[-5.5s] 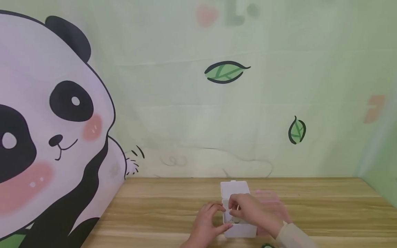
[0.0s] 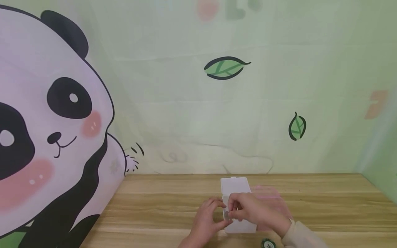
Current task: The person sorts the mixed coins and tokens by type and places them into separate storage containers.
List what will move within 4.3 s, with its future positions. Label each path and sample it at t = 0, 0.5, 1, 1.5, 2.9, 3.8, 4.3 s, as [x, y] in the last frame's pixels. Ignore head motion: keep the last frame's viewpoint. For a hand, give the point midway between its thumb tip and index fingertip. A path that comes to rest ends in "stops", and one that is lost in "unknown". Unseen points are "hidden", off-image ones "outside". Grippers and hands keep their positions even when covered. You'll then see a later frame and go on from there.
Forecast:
silver coin: [228, 216] [230, 212] hidden hidden hidden [236, 215] [236, 215]
left hand: [224, 206] [224, 206] [224, 206] [224, 206] [225, 205] [238, 214] [251, 226]
right hand: [224, 207] [227, 204] [227, 208] [228, 209] [230, 205] [245, 202] [255, 200]

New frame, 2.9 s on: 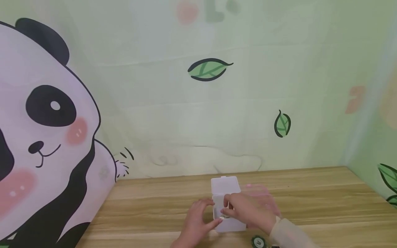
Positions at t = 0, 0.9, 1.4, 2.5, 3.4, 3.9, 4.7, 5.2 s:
left hand: [214, 204] [227, 212] [239, 224] [246, 241] outside outside outside [245, 243]
right hand: [220, 204] [233, 201] [243, 198] [262, 200] stops

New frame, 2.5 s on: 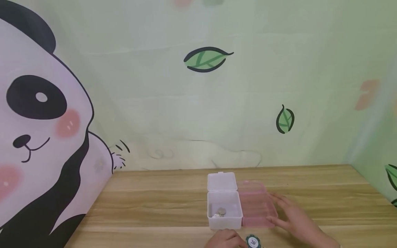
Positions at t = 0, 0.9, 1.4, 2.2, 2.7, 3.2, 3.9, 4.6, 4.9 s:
red poker chip marked 5: hidden hidden hidden hidden outside [251, 241] [250, 209] [251, 201] [251, 205]
left hand: [240, 240] outside outside outside [239, 243] [245, 232] [244, 204] [244, 197] [244, 199]

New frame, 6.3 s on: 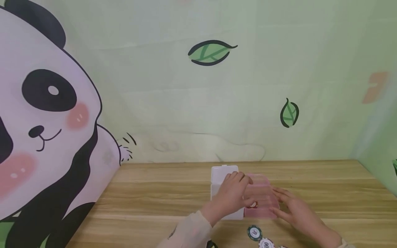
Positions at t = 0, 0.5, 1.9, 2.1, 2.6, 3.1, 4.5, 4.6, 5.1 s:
blue poker chip marked 10: hidden hidden hidden hidden hidden hidden [256, 224] [256, 222] [256, 214]
left hand: [246, 187] [251, 201] [259, 247] [260, 247] unknown

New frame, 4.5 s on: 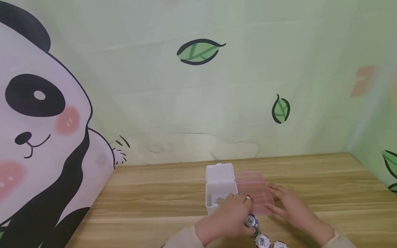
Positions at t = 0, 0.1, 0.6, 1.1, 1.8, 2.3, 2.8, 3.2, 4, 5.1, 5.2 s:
blue poker chip marked 10: [251, 221] [250, 220] [251, 212] [252, 201] [255, 194] [257, 195] [258, 200] stops
left hand: [244, 214] [244, 213] [245, 205] [245, 196] [248, 189] [252, 190] [251, 191] [249, 190] [251, 194] [251, 217] [251, 219]

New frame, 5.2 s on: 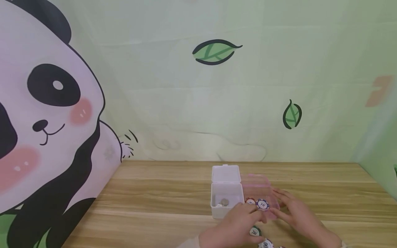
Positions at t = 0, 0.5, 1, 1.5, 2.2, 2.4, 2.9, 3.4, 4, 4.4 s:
white poker chip marked 500: [265, 245] [265, 245] [265, 245] [266, 244] [266, 245] [267, 245] [268, 245] [268, 242] [266, 231] [264, 224]
left hand: [257, 222] [256, 231] [255, 232] [259, 236] [259, 238] [260, 238] [261, 237] [262, 234] [260, 223] [257, 215]

